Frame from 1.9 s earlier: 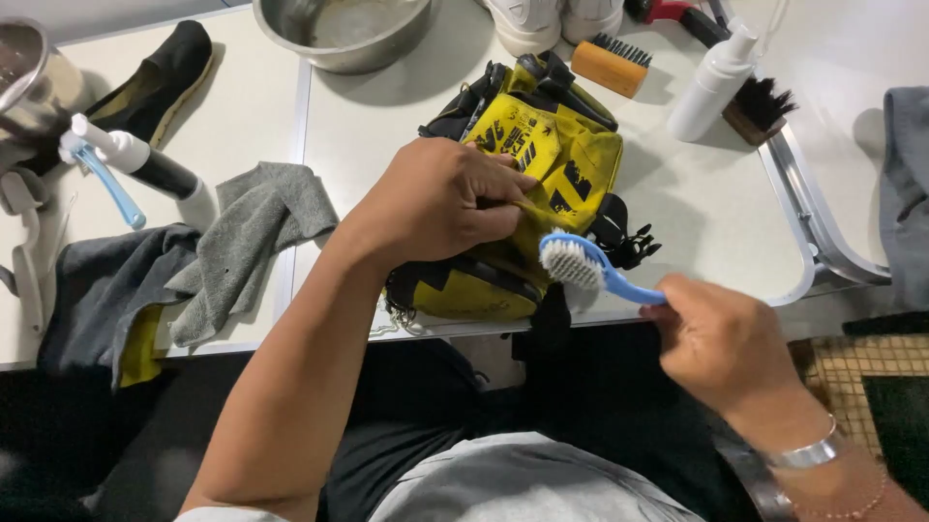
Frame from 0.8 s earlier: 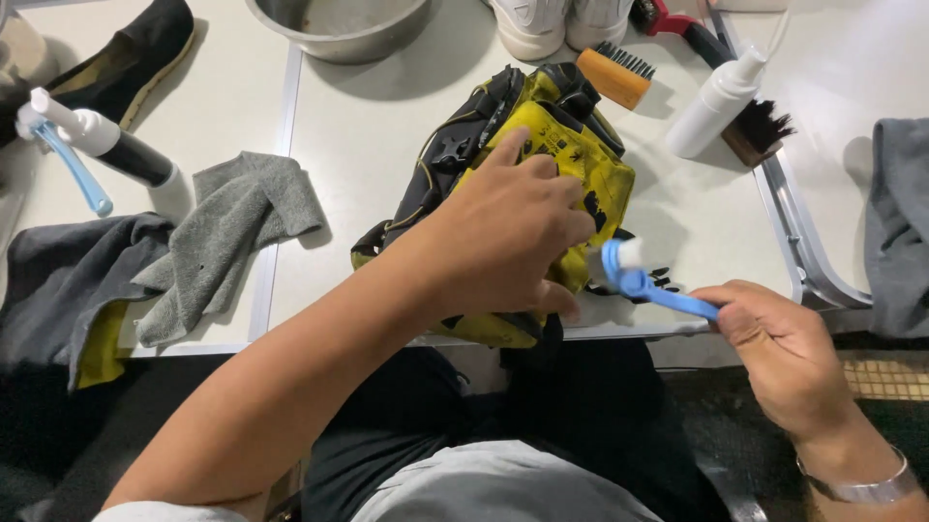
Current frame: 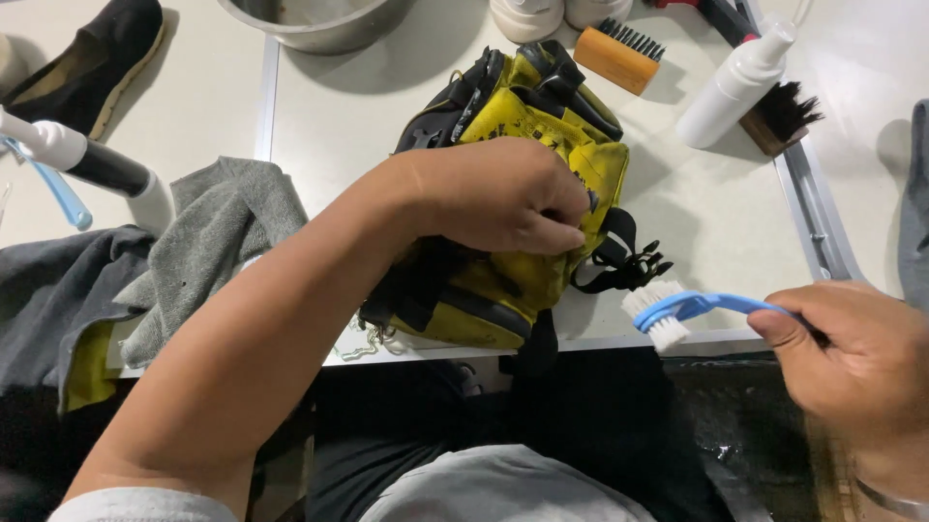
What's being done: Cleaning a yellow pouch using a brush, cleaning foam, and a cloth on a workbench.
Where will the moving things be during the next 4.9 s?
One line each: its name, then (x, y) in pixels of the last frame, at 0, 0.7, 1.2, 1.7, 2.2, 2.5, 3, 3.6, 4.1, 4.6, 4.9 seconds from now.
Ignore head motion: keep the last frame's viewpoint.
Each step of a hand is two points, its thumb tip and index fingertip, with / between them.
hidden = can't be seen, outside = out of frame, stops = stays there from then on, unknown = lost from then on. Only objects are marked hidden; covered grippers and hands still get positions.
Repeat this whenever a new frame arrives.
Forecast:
yellow and black pouch: (501, 196) (485, 190) (486, 188) (482, 190) (484, 190) (488, 190) stops
blue double-sided scrub brush: (718, 302) (671, 235) (666, 239) (677, 234) (675, 228) (592, 252) (574, 261) (606, 254) (630, 257) (649, 266) (614, 268)
left hand: (579, 244)/(532, 240) (574, 214)/(531, 230) (575, 214)/(535, 233) (572, 210)/(533, 227) (572, 214)/(540, 233) stops
right hand: (751, 306)/(764, 319) (703, 238)/(746, 273) (700, 248)/(728, 275) (725, 238)/(763, 278) (714, 235)/(745, 264) (626, 251)/(685, 302) (613, 267)/(662, 310) (638, 261)/(659, 290) (656, 269)/(678, 294) (678, 278)/(712, 304) (644, 281)/(686, 313)

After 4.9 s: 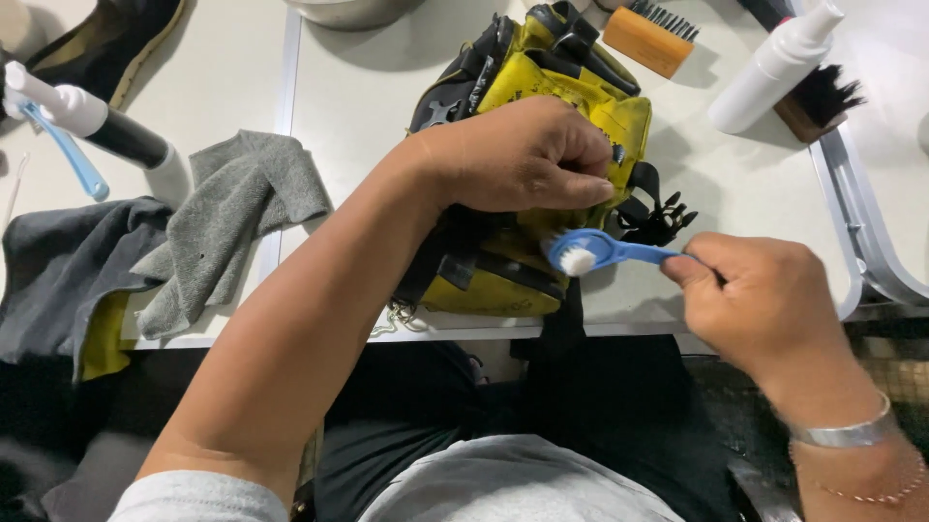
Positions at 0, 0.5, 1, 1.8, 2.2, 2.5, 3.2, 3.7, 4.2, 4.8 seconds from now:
blue double-sided scrub brush: (642, 252) (654, 253) (665, 267) (662, 271) (650, 255) (656, 289) (662, 252) (668, 272) (676, 247) (671, 274)
right hand: (673, 266)/(717, 300) (686, 264)/(717, 297) (698, 281)/(738, 316) (696, 283)/(718, 313) (678, 269)/(706, 295) (691, 302)/(721, 337) (700, 260)/(726, 282) (701, 286)/(713, 302) (704, 260)/(727, 279) (701, 290)/(716, 307)

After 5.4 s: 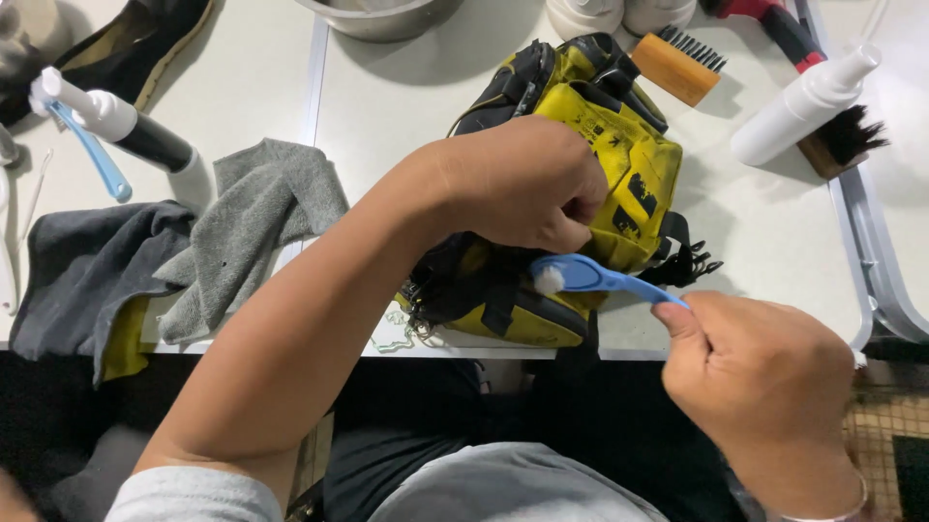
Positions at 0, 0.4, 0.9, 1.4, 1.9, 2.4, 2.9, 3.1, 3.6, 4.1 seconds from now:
blue double-sided scrub brush: (631, 286) (741, 336) (724, 249) (728, 251) (728, 261) (718, 236) (664, 243) (696, 202) (677, 253) (654, 215)
left hand: (559, 225)/(545, 235) (574, 264)/(557, 244) (534, 267)/(551, 261) (526, 266)/(545, 271) (524, 266)/(539, 278) (524, 272)/(553, 269) (518, 263)/(546, 263) (512, 267)/(547, 267) (524, 249)/(504, 228) (521, 239)/(515, 242)
right hand: (671, 306)/(706, 358) (779, 347)/(778, 359) (767, 273)/(765, 245) (767, 274)/(769, 250) (768, 273)/(761, 254) (750, 252)/(757, 228) (695, 253)/(694, 241) (729, 220)/(728, 204) (710, 268)/(707, 245) (681, 227)/(678, 211)

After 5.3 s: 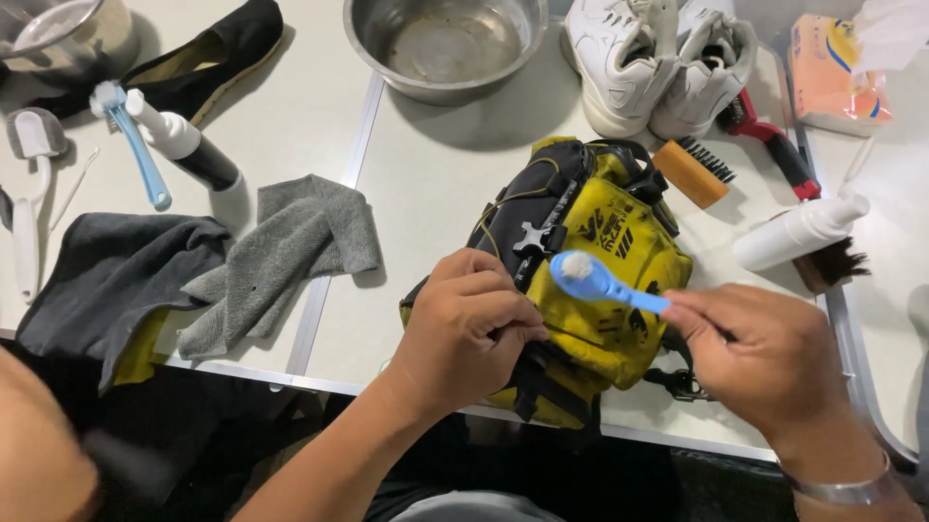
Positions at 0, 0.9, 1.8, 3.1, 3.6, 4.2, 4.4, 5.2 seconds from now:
blue double-sided scrub brush: (646, 302) (686, 368) (682, 344) (743, 327) (674, 266) (664, 251) (666, 248) (692, 255)
left hand: (544, 320)/(536, 327) (548, 260)/(564, 225) (542, 336)/(542, 253) (596, 278)/(624, 242) (600, 285)/(621, 252) (600, 289)/(624, 252) (599, 292)/(625, 257) (598, 291)/(619, 265)
right hand: (669, 308)/(668, 299) (708, 386)/(702, 368) (682, 368)/(679, 341) (736, 370)/(717, 340) (631, 300)/(644, 278) (631, 279)/(637, 271) (636, 275)/(636, 271) (609, 269)/(659, 279)

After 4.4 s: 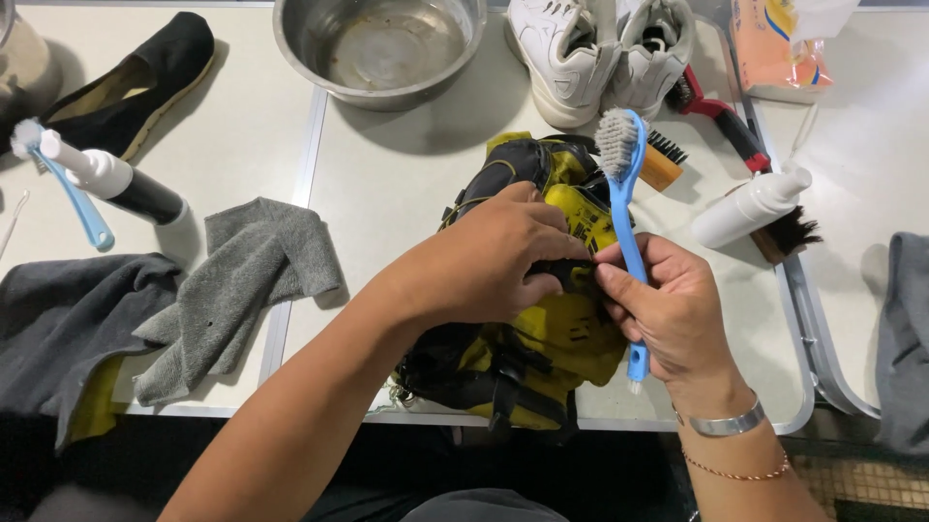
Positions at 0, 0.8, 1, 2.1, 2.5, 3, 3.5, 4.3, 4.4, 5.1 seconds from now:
yellow and black pouch: (523, 278) (522, 274) (525, 276) (520, 271) (514, 236) (467, 234) (462, 243) (473, 252) (473, 250) (492, 248)
blue double-sided scrub brush: (626, 239) (651, 245) (653, 239) (628, 247) (643, 232) (602, 264) (605, 276) (611, 279) (612, 280) (611, 290)
left hand: (562, 293)/(584, 255) (562, 292)/(580, 263) (564, 295)/(588, 265) (508, 332)/(462, 225) (472, 294)/(462, 164) (430, 272)/(428, 177) (441, 331)/(428, 318) (473, 388)/(474, 308) (488, 401)/(493, 318) (528, 345)/(537, 333)
right hand: (600, 270)/(599, 265) (573, 266)/(622, 272) (570, 268)/(622, 270) (581, 276)/(610, 273) (601, 277)/(621, 263) (556, 304)/(585, 306) (557, 318)/(585, 310) (562, 323)/(593, 316) (565, 323)/(595, 318) (585, 338)/(598, 331)

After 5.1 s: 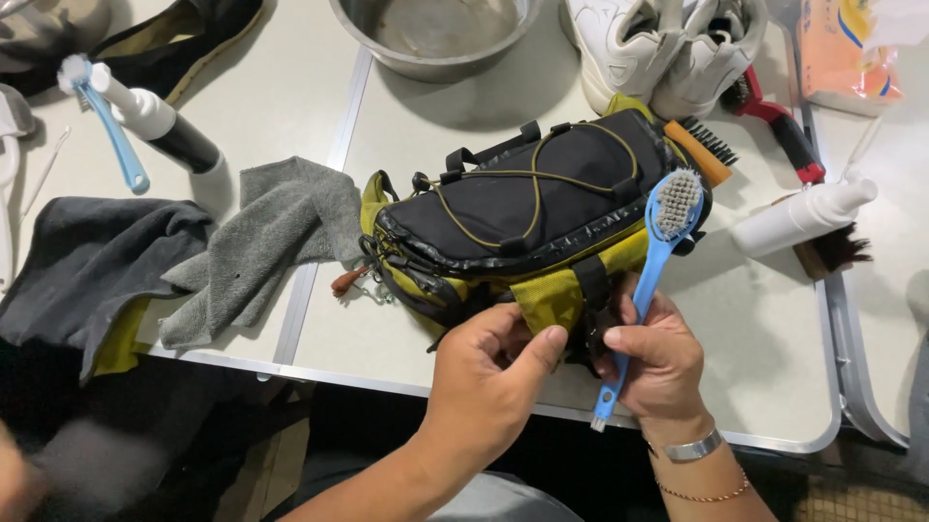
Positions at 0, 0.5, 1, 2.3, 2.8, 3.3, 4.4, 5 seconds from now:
blue double-sided scrub brush: (646, 286) (669, 289) (664, 281) (668, 249) (631, 285) (652, 267) (725, 288) (708, 262)
left hand: (561, 329)/(569, 319) (550, 319)/(559, 303) (552, 333)/(563, 302) (552, 339)/(566, 304) (552, 342)/(563, 316) (550, 343)/(559, 293) (594, 312)/(596, 306) (611, 274)/(612, 256)
right hand: (613, 331)/(626, 326) (641, 318)/(640, 323) (648, 281)/(648, 274) (645, 248)/(701, 264) (590, 282)/(655, 315) (627, 255)/(697, 282) (705, 279)/(703, 289) (710, 274)/(720, 225)

